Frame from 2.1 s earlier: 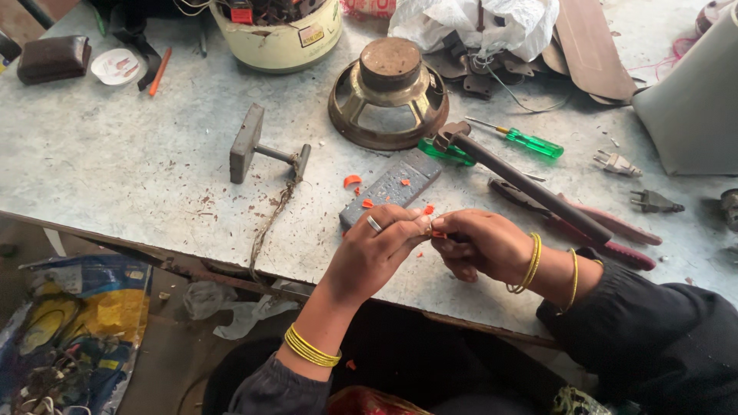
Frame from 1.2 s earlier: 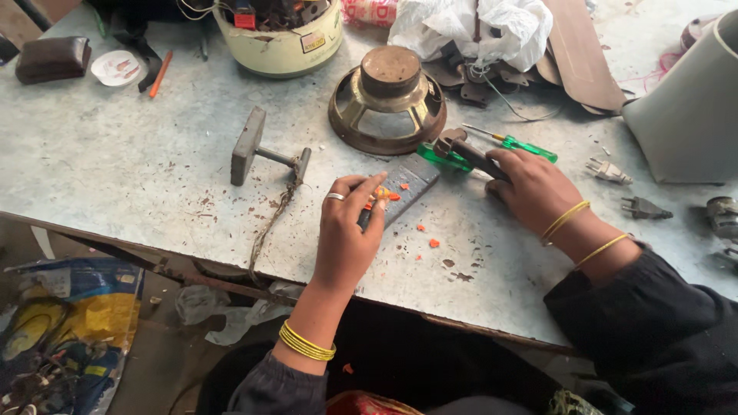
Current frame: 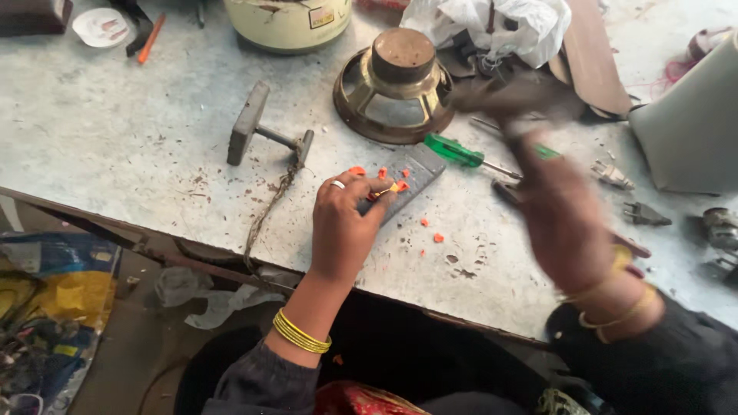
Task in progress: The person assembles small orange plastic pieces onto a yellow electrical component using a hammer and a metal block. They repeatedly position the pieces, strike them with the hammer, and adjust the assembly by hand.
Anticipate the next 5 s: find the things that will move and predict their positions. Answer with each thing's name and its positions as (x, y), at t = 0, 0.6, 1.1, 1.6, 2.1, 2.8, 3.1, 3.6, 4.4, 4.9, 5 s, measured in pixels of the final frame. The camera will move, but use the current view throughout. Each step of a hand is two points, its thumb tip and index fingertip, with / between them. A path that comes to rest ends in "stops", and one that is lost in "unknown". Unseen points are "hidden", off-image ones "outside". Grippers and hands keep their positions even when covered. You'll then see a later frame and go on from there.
claw hammer with dark handle: (525, 156) (486, 192) (532, 150) (490, 186) (479, 196) (531, 179) stops
small yellow electrical component: (391, 188) (388, 188) (388, 189) (393, 185) (396, 188) (409, 207) (426, 219) (425, 216) (428, 221) stops
left hand: (391, 198)/(385, 188) (390, 193)/(381, 181) (391, 200)/(382, 190) (389, 194)/(380, 191) (388, 195)/(380, 191) (398, 203)/(400, 196) (418, 217)/(425, 206) (430, 231)/(433, 205) (431, 236)/(435, 211) (434, 241)/(430, 211) (435, 241)/(428, 211)
right hand: (512, 198)/(506, 163) (484, 209)/(462, 159) (502, 198)/(509, 147) (470, 189)/(455, 144) (471, 215)/(451, 169) (448, 223)/(450, 191) (435, 232)/(439, 216) (442, 230)/(432, 222) (442, 238)/(435, 226) (448, 242)/(444, 213) (447, 242)/(449, 209)

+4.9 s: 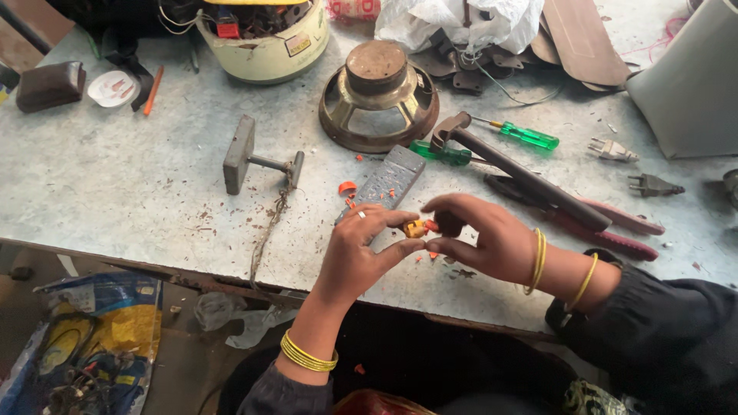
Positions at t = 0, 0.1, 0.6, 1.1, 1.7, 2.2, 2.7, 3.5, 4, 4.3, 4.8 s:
small yellow electrical component: (415, 228) (414, 227) (417, 231) (419, 231) (412, 229) (413, 230) (417, 234) (398, 213) (411, 224) stops
left hand: (421, 246)/(413, 217) (422, 246)/(412, 218) (424, 251)/(412, 226) (419, 241)/(409, 231) (415, 239)/(404, 223) (416, 240)/(406, 222) (416, 242)/(412, 225) (406, 225)/(399, 201) (416, 239)/(412, 212) stops
right hand: (436, 245)/(430, 217) (435, 246)/(433, 212) (438, 243)/(434, 223) (438, 227)/(438, 244) (435, 234)/(430, 220) (432, 235)/(420, 224) (429, 249)/(430, 232) (436, 234)/(428, 202) (433, 239)/(427, 221) (432, 241)/(430, 224) (439, 247)/(431, 227)

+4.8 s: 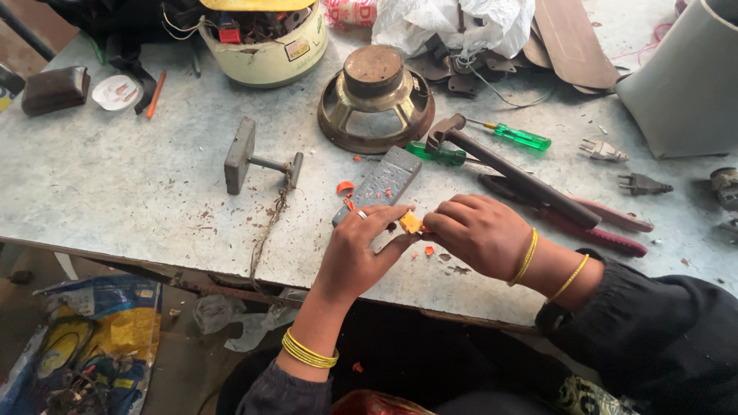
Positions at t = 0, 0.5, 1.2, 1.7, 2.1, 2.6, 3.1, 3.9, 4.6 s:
small yellow electrical component: (411, 222) (414, 227) (406, 221) (407, 224) (405, 225) (411, 229) (412, 230) (426, 241) (415, 233)
left hand: (416, 239)/(410, 204) (413, 240)/(416, 213) (412, 234)/(409, 209) (411, 239)/(411, 213) (409, 240)/(409, 216) (415, 241)/(412, 220) (416, 244)/(413, 216) (412, 251)/(419, 238) (424, 255)/(411, 219)
right hand: (435, 244)/(428, 224) (429, 241)/(421, 246) (431, 248)/(432, 219) (429, 234)/(425, 221) (426, 228)/(418, 222) (428, 249)/(422, 225) (433, 248)/(422, 226) (433, 252)/(437, 249) (435, 245)/(431, 224)

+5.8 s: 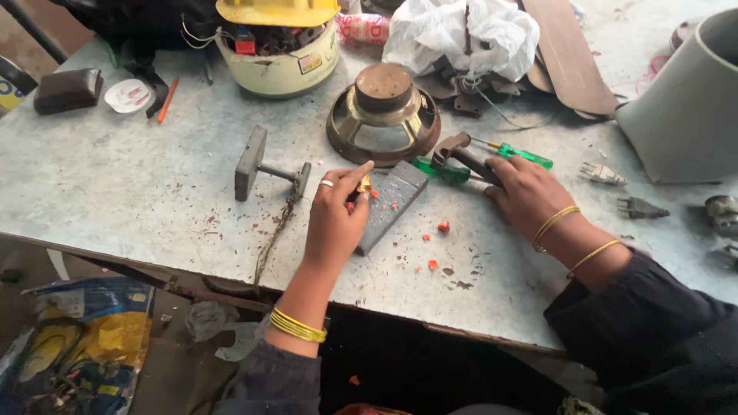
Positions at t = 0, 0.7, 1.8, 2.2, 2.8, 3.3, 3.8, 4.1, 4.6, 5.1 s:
claw hammer with dark handle: (502, 180) (447, 193) (444, 209) (512, 177) (535, 191) stops
small yellow electrical component: (364, 184) (366, 193) (369, 192) (367, 186) (400, 214) (404, 233) (402, 237) (401, 250) stops
left hand: (364, 195)/(368, 164) (363, 194)/(366, 178) (367, 198)/(371, 184) (361, 192)/(363, 178) (396, 227)/(399, 205) (410, 250)/(406, 220) (407, 252)/(405, 226) (411, 258)/(402, 238) (409, 256)/(405, 245) (409, 254)/(405, 244)
right hand: (488, 192)/(489, 162) (454, 218)/(445, 170) (447, 220)/(425, 204) (504, 179)/(482, 146) (417, 234)/(408, 207) (422, 240)/(421, 226) (422, 246)/(416, 231) (420, 255)/(415, 241) stops

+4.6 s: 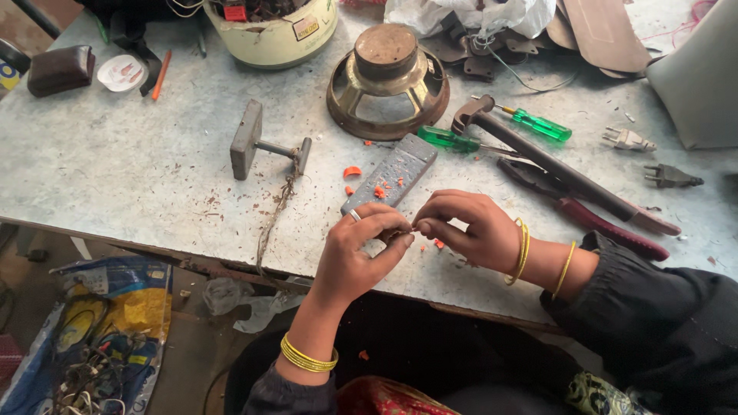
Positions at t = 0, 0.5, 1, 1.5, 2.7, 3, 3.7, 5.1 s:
small yellow electrical component: (406, 233) (408, 232) (404, 227) (401, 221) (400, 232) (399, 228) (426, 168) hidden
left hand: (411, 238)/(407, 227) (411, 236)/(406, 226) (417, 246)/(408, 216) (399, 227)/(402, 207) (390, 229)/(401, 227) (395, 232)/(397, 221) (395, 226)/(384, 185) (358, 202)/(361, 194)
right hand: (421, 232)/(417, 223) (421, 231)/(416, 222) (425, 222)/(422, 211) (426, 227)/(424, 212) (423, 242)/(415, 223) (423, 235)/(417, 222) (448, 164)/(442, 167) (292, 12)/(294, 11)

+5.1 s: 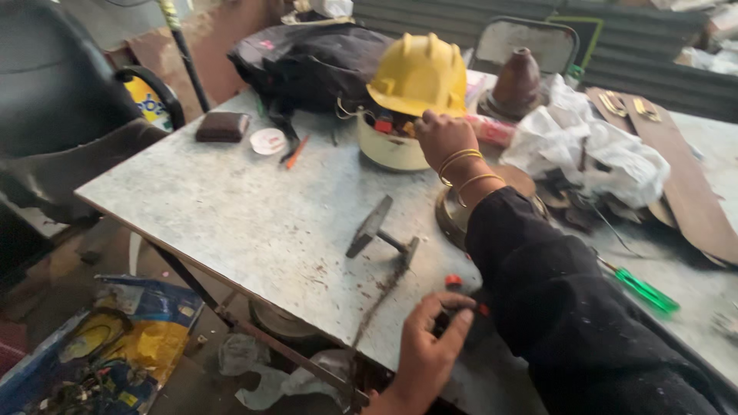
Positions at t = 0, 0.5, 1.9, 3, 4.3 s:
claw hammer with dark handle: (678, 336) (678, 336) (678, 336) (629, 323) (588, 344)
grey rectangular metal block: (495, 296) (495, 296) (492, 302) (510, 314) (506, 317)
left hand: (469, 314)/(470, 306) (456, 305)/(455, 287) (491, 337)/(479, 292) (495, 349)/(477, 288) (494, 350)/(475, 290)
right hand: (425, 135)/(426, 133) (470, 200)/(462, 191) (525, 343)/(518, 332) (613, 332)/(604, 274) (571, 355)/(543, 309)

